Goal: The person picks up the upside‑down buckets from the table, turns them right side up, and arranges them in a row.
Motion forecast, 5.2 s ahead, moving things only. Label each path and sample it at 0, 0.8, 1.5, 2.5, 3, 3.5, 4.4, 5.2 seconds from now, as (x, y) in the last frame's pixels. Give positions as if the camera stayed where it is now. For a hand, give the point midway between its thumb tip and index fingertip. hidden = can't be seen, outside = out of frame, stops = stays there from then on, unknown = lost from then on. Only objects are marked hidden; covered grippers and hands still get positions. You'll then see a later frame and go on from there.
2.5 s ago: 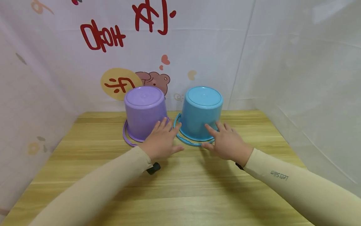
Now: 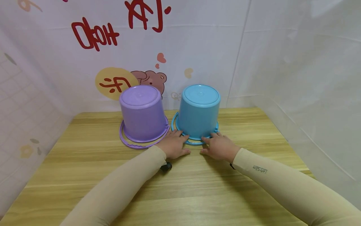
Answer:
blue plastic bucket: (199, 112) (199, 112) (198, 112) (199, 111) (199, 108) (199, 105) (200, 100) (201, 104)
left hand: (190, 144) (190, 143) (190, 144) (190, 141) (188, 134) (189, 127) (190, 116) (191, 110)
right hand: (202, 146) (202, 146) (202, 146) (204, 145) (204, 138) (207, 130) (203, 120) (204, 113)

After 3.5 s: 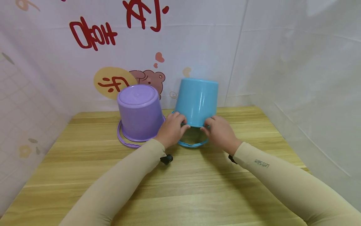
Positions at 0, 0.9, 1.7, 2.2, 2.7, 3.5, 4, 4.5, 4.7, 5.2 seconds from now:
blue plastic bucket: (197, 104) (198, 99) (200, 102) (198, 109) (196, 117) (195, 117) (196, 118) (197, 117) (197, 116) (195, 113)
left hand: (188, 126) (188, 115) (189, 109) (187, 105) (182, 105) (181, 101) (178, 102) (176, 100) (176, 99) (174, 96)
right hand: (205, 129) (201, 119) (202, 112) (205, 107) (206, 106) (209, 103) (213, 99) (215, 97) stops

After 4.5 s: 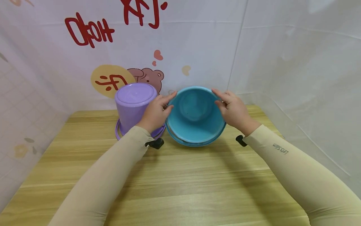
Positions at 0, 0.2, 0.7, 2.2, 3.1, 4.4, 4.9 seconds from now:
blue plastic bucket: (196, 116) (196, 115) (195, 112) (193, 107) (194, 105) stops
left hand: (175, 99) (175, 98) (173, 95) (168, 94) (176, 104) (181, 102) (183, 100)
right hand: (215, 95) (215, 96) (217, 97) (217, 100) (214, 108) (215, 103) (214, 103)

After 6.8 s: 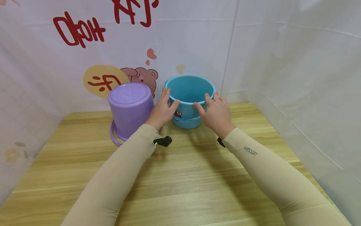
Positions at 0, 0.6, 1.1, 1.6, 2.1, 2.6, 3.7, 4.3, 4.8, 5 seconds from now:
left hand: (175, 92) (174, 97) (162, 128) (126, 141) (123, 142) (125, 144) (124, 146) (124, 147) (123, 145) (122, 143)
right hand: (201, 100) (202, 100) (171, 124) (155, 138) (148, 138) (148, 143) (148, 144) (148, 144) (148, 140) (148, 138)

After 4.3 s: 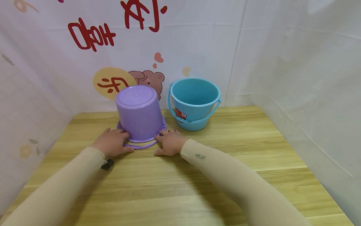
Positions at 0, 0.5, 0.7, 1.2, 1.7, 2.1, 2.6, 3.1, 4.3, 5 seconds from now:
purple plastic bucket: (140, 114) (140, 114) (140, 112) (141, 109) (140, 106) (140, 105) (140, 103) (140, 101) (139, 110) (138, 120)
left hand: (130, 147) (130, 145) (129, 143) (127, 136) (127, 133) (126, 132) (125, 129) (123, 124) (119, 112) (120, 109)
right hand: (154, 145) (154, 141) (154, 139) (154, 135) (154, 132) (154, 130) (155, 128) (153, 123) (147, 117) (147, 116)

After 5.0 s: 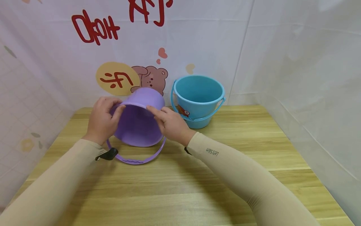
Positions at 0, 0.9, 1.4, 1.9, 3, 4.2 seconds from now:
purple plastic bucket: (140, 117) (139, 118) (138, 118) (136, 115) (135, 111) (135, 109)
left hand: (123, 105) (116, 102) (111, 100) (108, 97) (107, 100) (105, 100)
right hand: (150, 113) (158, 101) (160, 99) (159, 103) (162, 100) (155, 111)

